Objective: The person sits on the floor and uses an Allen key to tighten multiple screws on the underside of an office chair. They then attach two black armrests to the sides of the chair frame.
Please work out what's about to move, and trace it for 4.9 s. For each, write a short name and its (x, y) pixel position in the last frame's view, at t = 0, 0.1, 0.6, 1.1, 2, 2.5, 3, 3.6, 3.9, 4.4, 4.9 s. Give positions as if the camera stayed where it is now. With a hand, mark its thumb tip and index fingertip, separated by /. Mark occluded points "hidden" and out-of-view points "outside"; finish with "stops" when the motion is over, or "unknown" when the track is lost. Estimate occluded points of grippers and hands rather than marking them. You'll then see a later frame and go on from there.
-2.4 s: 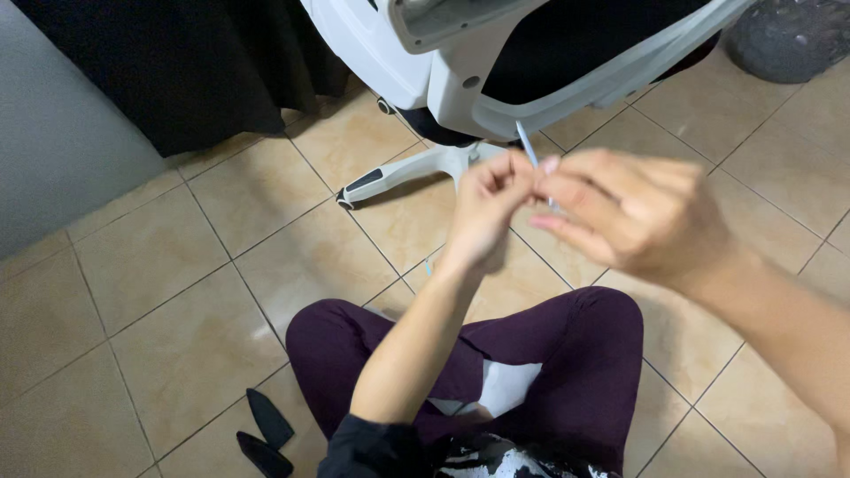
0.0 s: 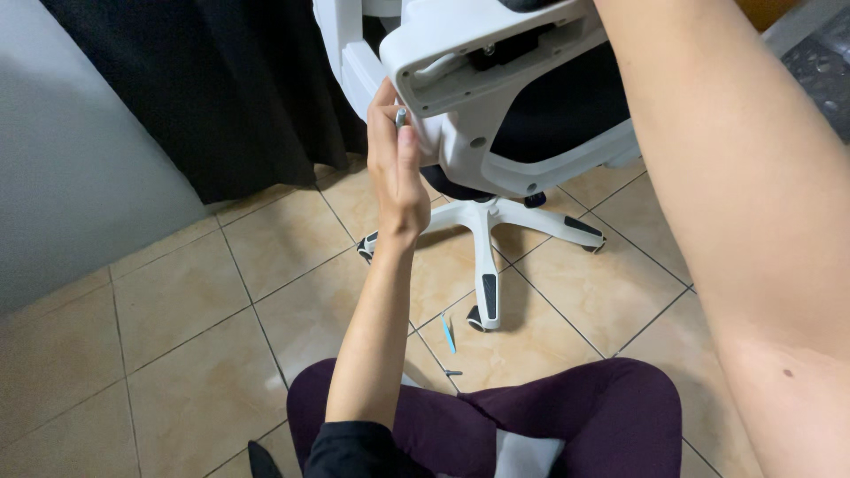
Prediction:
silver Allen key: hidden hidden (549, 262) (580, 195) (567, 172) (514, 153) (509, 155) (503, 169) (503, 160) (547, 152) (527, 165)
silver screw: (401, 118) (406, 139) (493, 180) (493, 146) (492, 141) (491, 139) (498, 139) (494, 139) (488, 144) (514, 136) (511, 140)
white and black office chair: (491, 113) (495, 108) (499, 120) (499, 120) (505, 122) (500, 116) (494, 117) (497, 111) (496, 112) (505, 111) (510, 112)
left hand: (409, 129)/(416, 123) (403, 145)/(420, 147) (488, 193)/(494, 181) (491, 167)/(388, 91) (491, 147)/(417, 75) (489, 159)/(406, 76) (520, 170)/(397, 74) (482, 159)/(398, 71) (477, 185)/(404, 77) (520, 144)/(409, 73) (497, 159)/(416, 77)
right hand: outside/(542, 6) (544, 8)/(558, 29) (503, 209)/(515, 193) (497, 158)/(505, 146) (517, 176)/(548, 129) (512, 162)/(514, 164) (518, 165)/(506, 165) (489, 205)/(488, 194) (441, 198)/(464, 180) (580, 124)/(568, 141) (503, 194)/(515, 180)

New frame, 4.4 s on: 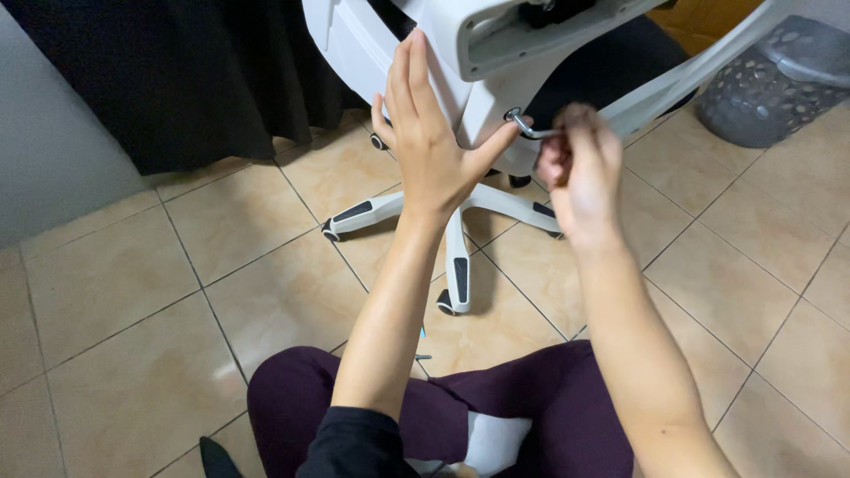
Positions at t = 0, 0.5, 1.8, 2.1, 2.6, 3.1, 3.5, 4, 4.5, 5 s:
silver Allen key: (542, 134) (530, 145) (523, 166) (525, 160) (518, 159) (520, 158) (517, 161) (525, 159) (533, 180) (545, 242)
silver screw: (513, 116) (521, 117) (484, 126) (484, 126) (487, 129) (486, 124) (488, 120) (496, 128) (506, 134) (499, 134)
white and black office chair: (513, 86) (516, 89) (495, 98) stops
left hand: (521, 124)/(415, 38) (497, 138)/(421, 44) (537, 187)/(539, 176) (531, 166)/(538, 163) (517, 154)/(532, 147) (506, 153)/(525, 146) (505, 149)/(521, 147) (504, 155)/(524, 137) (514, 159)/(539, 170) (545, 211)/(563, 220)
right hand: (576, 107)/(563, 124) (503, 174)/(519, 158) (545, 189)/(556, 151) (533, 205)/(540, 189) (537, 204)/(533, 190) (518, 197)/(549, 171) (525, 169)/(547, 192) (538, 180)/(520, 225) (561, 167)/(545, 148) (568, 215)/(558, 189)

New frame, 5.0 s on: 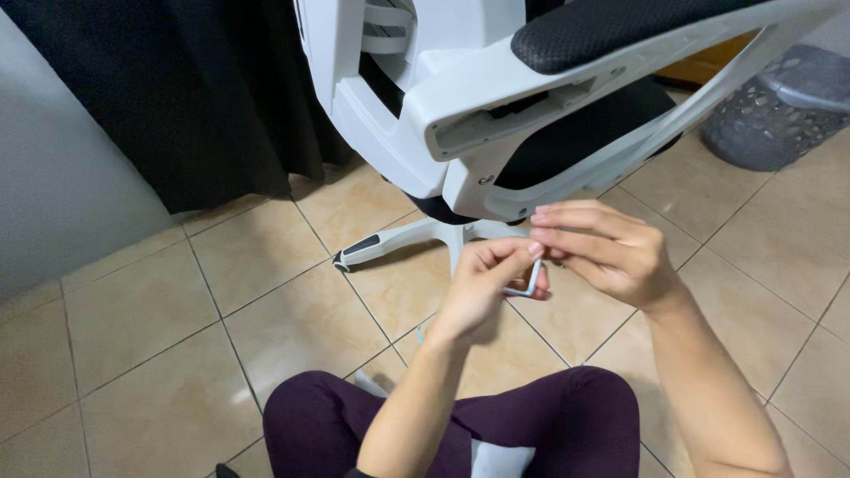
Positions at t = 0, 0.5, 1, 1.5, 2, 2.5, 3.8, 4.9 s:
silver Allen key: (534, 275) (521, 191) (507, 194) (506, 193) (501, 193) (543, 156) hidden (537, 197)
silver screw: (486, 179) (486, 179) (493, 164) (496, 165) (496, 166) (518, 172) hidden (532, 175)
white and black office chair: (486, 147) (486, 147) (502, 137) (505, 138) (506, 141) (515, 144) (506, 143) (523, 142)
left hand: (535, 245)/(554, 253) (501, 217)/(392, 115) (519, 191)/(437, 98) (520, 188)/(439, 100) (519, 189)/(443, 103) (534, 185)/(437, 95) (495, 179)/(430, 98) (484, 176)/(435, 107)
right hand: (554, 251)/(541, 228) (519, 221)/(519, 209) (515, 218)/(514, 209) (509, 218)/(509, 207) (496, 225)/(495, 216) (563, 136)/(575, 120) (575, 107)/(558, 63) (461, 263)/(460, 234)

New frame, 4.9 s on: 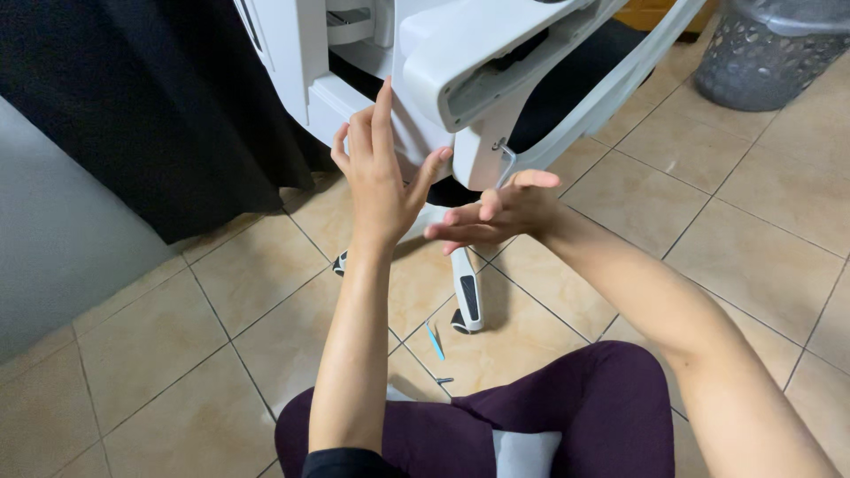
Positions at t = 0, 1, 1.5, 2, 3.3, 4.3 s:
silver Allen key: (509, 167) (515, 163) (516, 159) (518, 155) (511, 156) (569, 98)
white and black office chair: (489, 113) (490, 115) (473, 120) (488, 117) stops
right hand: (442, 247)/(432, 217) (479, 229)/(557, 151) (441, 183)/(506, 53) (496, 248)/(570, 150) (470, 231)/(552, 154) (511, 172)/(505, 129)

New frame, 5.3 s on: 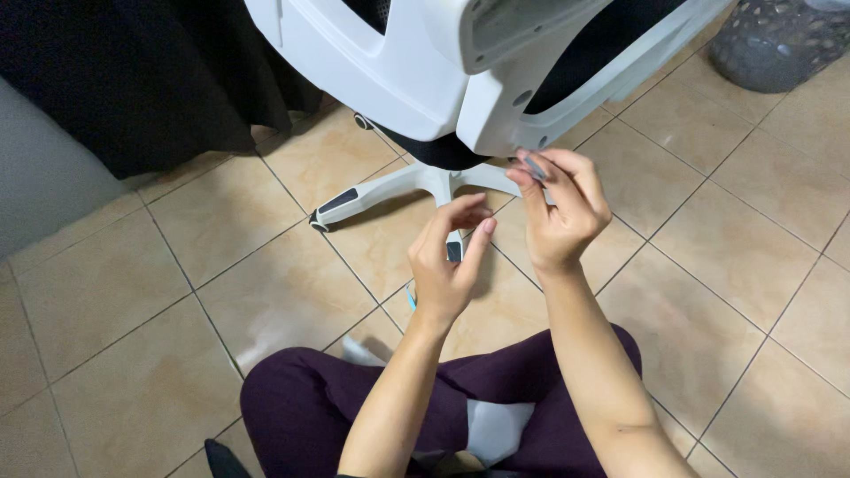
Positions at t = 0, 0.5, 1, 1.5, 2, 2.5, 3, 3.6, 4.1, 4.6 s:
silver Allen key: (534, 169) (525, 116) (520, 118) (539, 115) (558, 112) (530, 139) (590, 80) (468, 147) (529, 81) (467, 143)
silver screw: hidden (516, 102) (508, 108) hidden hidden hidden hidden hidden (472, 100) (472, 99)
white and black office chair: (505, 72) (505, 72) (507, 73) (515, 66) (524, 65) (522, 66) (535, 64) (484, 76) (477, 65) (479, 64)
left hand: (488, 218)/(475, 195) (545, 129)/(358, 10) (539, 122)/outside (489, 164)/outside (557, 127)/(400, 14) (501, 165)/(397, 22) (570, 117)/(409, 26) (462, 124)/(358, 29) (491, 115)/(357, 7) (487, 115)/outside
right hand: (514, 164)/(527, 155) (542, 124)/(542, 114) (542, 117)/(546, 105) (475, 140)/(490, 125) (596, 95)/(571, 116) (487, 162)/(496, 152) (650, 11)/(628, 29) (442, 187)/(435, 167) (544, 50)/(561, 48) (453, 172)/(477, 144)

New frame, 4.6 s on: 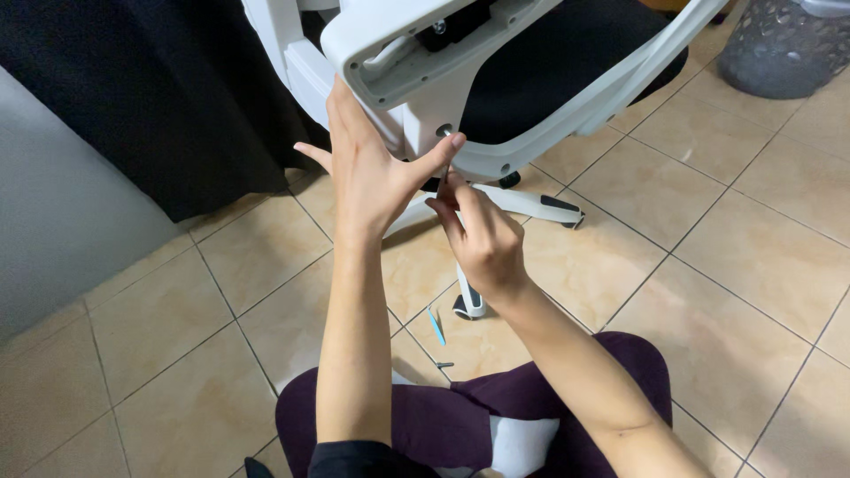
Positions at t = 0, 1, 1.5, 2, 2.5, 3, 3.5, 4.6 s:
silver Allen key: (445, 169) (462, 140) (498, 111) (461, 164) (479, 139) (500, 110) (457, 155) (474, 64)
left hand: (460, 144)/(349, 62) (471, 149)/(348, 75) (472, 150)/(350, 81) (456, 148)/(341, 74) (467, 175)/(344, 77) (496, 142)/(358, 80) (379, 109)/(336, 72) (393, 108)/(347, 74)
right hand: (436, 194)/(452, 169) (487, 63)/(504, 69) (506, 136)/(527, 109) (467, 185)/(469, 172) (449, 80)/(453, 69) (527, 63)/(535, 50) (476, 175)/(483, 148) (465, 57)/(479, 51)

